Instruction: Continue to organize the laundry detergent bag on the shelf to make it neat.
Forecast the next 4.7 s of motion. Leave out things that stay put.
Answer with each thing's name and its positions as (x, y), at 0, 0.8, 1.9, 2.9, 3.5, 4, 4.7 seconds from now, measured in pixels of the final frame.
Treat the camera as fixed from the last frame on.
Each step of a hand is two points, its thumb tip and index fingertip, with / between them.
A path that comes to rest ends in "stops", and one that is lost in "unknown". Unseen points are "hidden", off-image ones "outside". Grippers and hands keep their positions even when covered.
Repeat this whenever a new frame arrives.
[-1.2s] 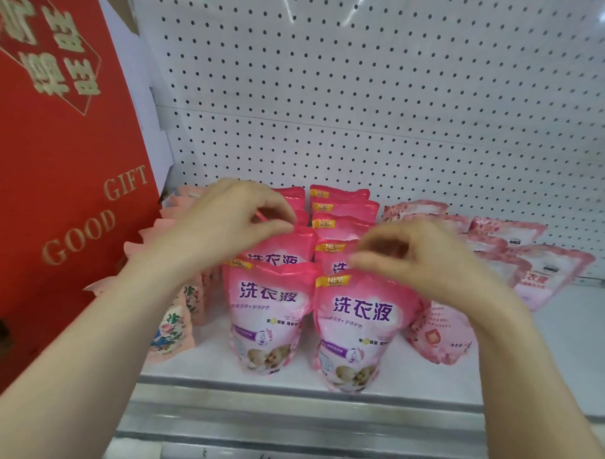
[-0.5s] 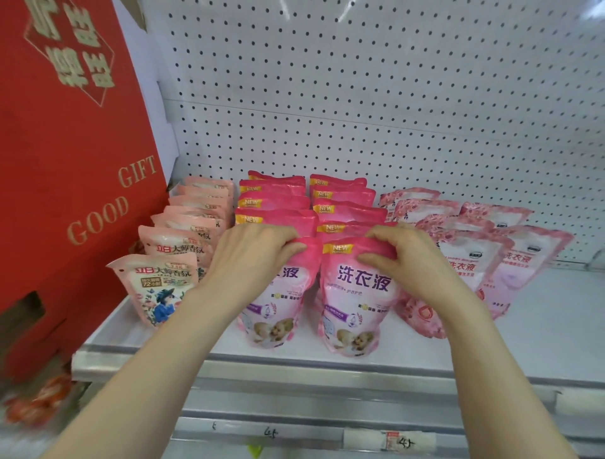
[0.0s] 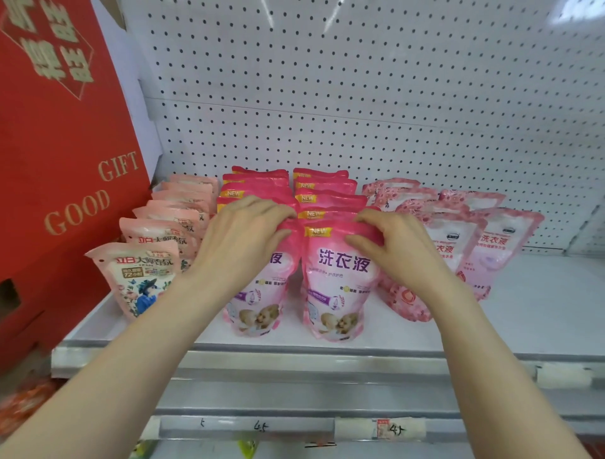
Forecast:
light pink floral detergent pouch: hidden outside outside outside outside (529, 278) (532, 287)
left hand: (290, 230)/(290, 214) (486, 354)/(495, 342) outside outside (581, 312)/(576, 288) (440, 237)/(441, 204) (460, 224)/(453, 225)
right hand: (345, 237)/(350, 228) (580, 381)/(571, 358) outside outside outside (529, 240)/(525, 232) (521, 241)/(524, 246)

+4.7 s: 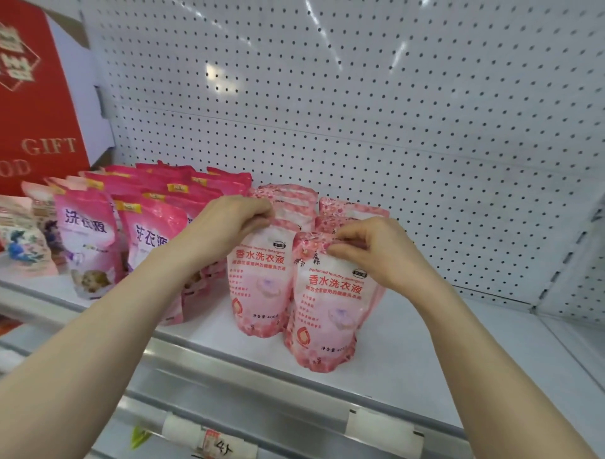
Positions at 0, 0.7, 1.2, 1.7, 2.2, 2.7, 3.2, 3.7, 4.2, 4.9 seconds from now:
left hand: (267, 221)/(265, 222) (279, 192)/(279, 198) (281, 210)/(274, 212) (280, 211)/(281, 211) (286, 193)/(288, 193) (279, 232)/(278, 228) (79, 200)/(86, 170) (102, 190)/(100, 194) (23, 191)/(35, 194) (19, 191)/(32, 197)
right hand: (325, 247)/(336, 256) (354, 208)/(353, 209) (349, 209)/(360, 221) (357, 204)/(356, 200) (345, 201)/(344, 203) (331, 237)/(345, 253) (163, 206)/(158, 185) (145, 196)/(155, 209) (79, 178)/(96, 168) (53, 175)/(86, 201)

